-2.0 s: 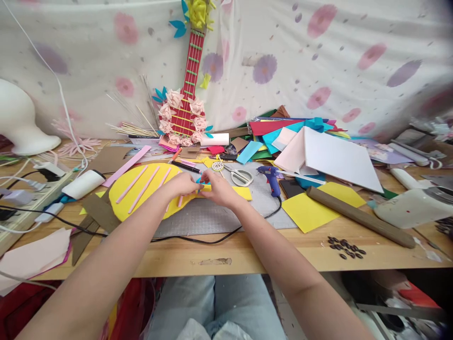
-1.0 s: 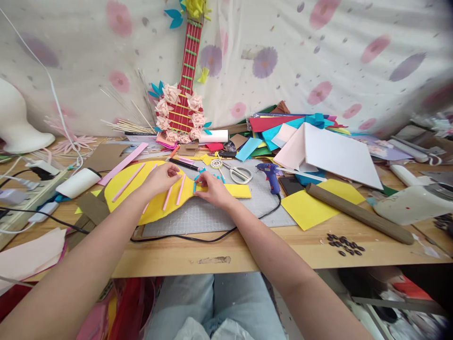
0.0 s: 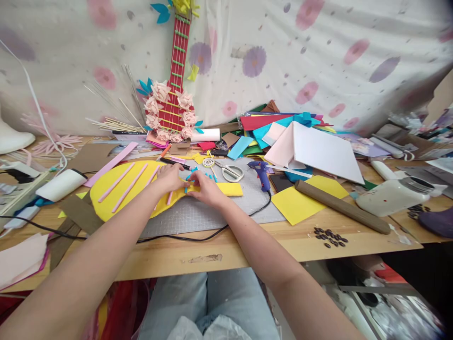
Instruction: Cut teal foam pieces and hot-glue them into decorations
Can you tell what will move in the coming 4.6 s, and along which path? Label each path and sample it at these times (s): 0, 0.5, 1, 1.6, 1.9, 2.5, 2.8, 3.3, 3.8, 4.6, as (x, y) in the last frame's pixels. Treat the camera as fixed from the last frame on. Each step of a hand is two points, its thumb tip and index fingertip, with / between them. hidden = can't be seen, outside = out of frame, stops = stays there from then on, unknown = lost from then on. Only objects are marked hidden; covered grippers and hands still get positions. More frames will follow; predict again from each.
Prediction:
yellow foam guitar with pink stripes: (144, 188) (144, 189) (144, 188) (144, 187) (143, 187) (143, 187) (143, 187) (143, 187) (141, 186) (136, 183)
small teal foam strip: (186, 187) (186, 188) (186, 188) (186, 188) (186, 188) (186, 188) (186, 188) hidden hidden (175, 190)
left hand: (189, 184)/(182, 171) (189, 185)/(182, 172) (189, 185)/(182, 172) (190, 184)/(182, 172) (189, 185)/(180, 172) (188, 184)/(181, 171) (188, 184)/(181, 171) (198, 200)/(201, 180) (187, 203)/(198, 189) (185, 173)/(183, 165)
right hand: (189, 193)/(190, 181) (195, 193)/(195, 181) (195, 194)/(195, 182) (186, 194)/(187, 183) (186, 192)/(187, 183) (186, 193)/(187, 183) (204, 174)/(204, 178) (220, 168)/(220, 171) (219, 174)/(217, 176) (213, 176)/(215, 178)

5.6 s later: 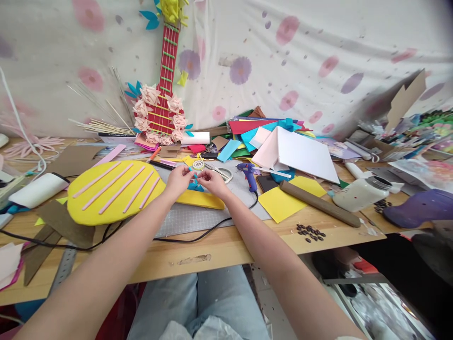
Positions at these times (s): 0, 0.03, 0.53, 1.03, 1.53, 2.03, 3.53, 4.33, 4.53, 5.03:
blue hot glue gun: (248, 173) (248, 173) (248, 173) (252, 167) (220, 177) (243, 170) (227, 180) (222, 184) stops
small teal foam strip: (195, 175) (195, 175) (179, 174) (180, 173) (180, 173) hidden (194, 181) (194, 183) stops
right hand: (197, 179)/(198, 179) (198, 180)/(199, 181) (250, 182)/(258, 191) (241, 167)/(242, 170) (212, 182)/(215, 187) (234, 169)/(235, 175) (220, 186)/(224, 189) (215, 192)/(220, 191) stops

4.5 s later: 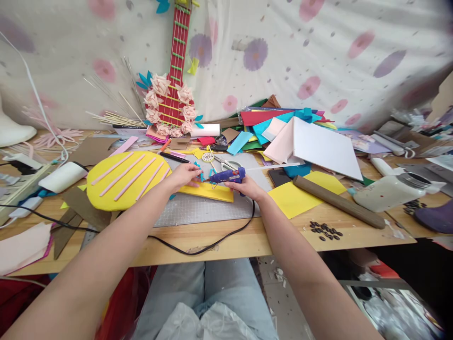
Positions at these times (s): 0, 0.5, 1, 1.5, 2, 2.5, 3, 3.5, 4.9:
blue hot glue gun: (231, 176) (231, 175) (233, 174) (235, 172) (235, 173) (235, 172) (237, 170) (259, 162) (259, 165)
small teal foam strip: (202, 176) (202, 178) (203, 180) (204, 180) (203, 180) (203, 180) (205, 179) (200, 169) (191, 182)
left hand: (206, 171)/(202, 173) (208, 172)/(204, 174) (209, 174)/(206, 177) (212, 176)/(206, 179) (212, 175)/(206, 179) (212, 175)/(206, 179) (213, 176)/(207, 179) (208, 173)/(200, 176) (185, 162)/(178, 167)
right hand: (224, 184)/(229, 185) (224, 184)/(230, 184) (225, 182)/(230, 181) (227, 178)/(231, 178) (226, 181)/(232, 181) (226, 181)/(232, 182) (228, 177)/(233, 180) (250, 165)/(259, 166) (191, 186)/(195, 170)

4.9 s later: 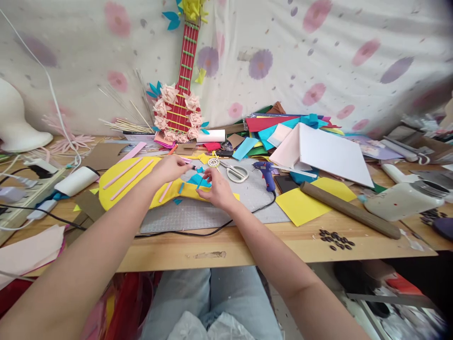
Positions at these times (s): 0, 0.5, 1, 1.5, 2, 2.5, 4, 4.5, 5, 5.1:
left hand: (192, 168)/(186, 173) (167, 162)/(170, 171) (166, 164)/(169, 173) (184, 179)/(183, 176) (195, 189)/(194, 181) (196, 190)/(194, 180) (194, 199)/(201, 176) (191, 169)/(186, 173) (184, 172)/(181, 170) (184, 174)/(183, 171)
right hand: (198, 191)/(202, 175) (195, 196)/(198, 185) (195, 196)/(197, 185) (195, 196)/(197, 185) (196, 196)/(198, 186) (212, 185)/(211, 180) (226, 174)/(223, 172) (229, 174)/(228, 174) (211, 183)/(209, 172) (212, 182)/(208, 171)

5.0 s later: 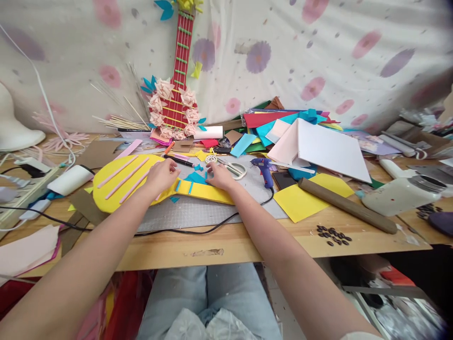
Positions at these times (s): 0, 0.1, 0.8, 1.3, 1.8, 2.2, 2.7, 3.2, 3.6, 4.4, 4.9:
blue hot glue gun: (263, 167) (263, 167) (263, 167) (263, 167) (263, 167) (263, 167) (263, 165) (246, 170) stops
small teal foam strip: (207, 174) (209, 172) (202, 187) (200, 187) (200, 186) (205, 173) (209, 171) (211, 176) (212, 175) (213, 178) (216, 179)
left hand: (180, 169)/(177, 168) (181, 172)/(179, 168) (187, 196)/(193, 175) (185, 195)/(189, 175) (196, 180)/(195, 179) (204, 174)/(203, 176) (212, 175)/(210, 173) (210, 173)/(211, 171) (213, 175)/(213, 172) (214, 177)/(213, 175) (218, 179)/(216, 178)
right hand: (209, 180)/(206, 169) (210, 180)/(206, 169) (200, 193)/(202, 173) (199, 195)/(201, 173) (200, 193)/(202, 171) (211, 182)/(214, 165) (255, 167)/(264, 167) (241, 175)/(240, 182) (239, 178)/(242, 187) stops

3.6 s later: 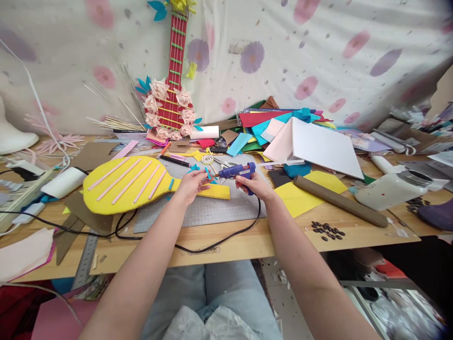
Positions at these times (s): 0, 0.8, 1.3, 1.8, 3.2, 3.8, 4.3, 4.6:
blue hot glue gun: (241, 171) (239, 172) (241, 171) (243, 169) (260, 166) stops
small teal foam strip: (208, 175) (209, 177) (211, 178) (213, 181) (189, 173) (198, 175) (195, 185) (195, 185)
left hand: (209, 174)/(209, 171) (210, 176)/(209, 174) (213, 178)/(212, 177) (214, 180)/(214, 179) (193, 173)/(191, 170) (198, 181)/(190, 167) (174, 171)/(172, 171) (171, 176)/(172, 173)
right hand: (235, 177)/(238, 185) (235, 178)/(240, 187) (236, 177)/(241, 186) (238, 175)/(243, 184) (253, 175)/(267, 171) (196, 184)/(195, 164) (194, 190)/(197, 171) (195, 190)/(197, 172)

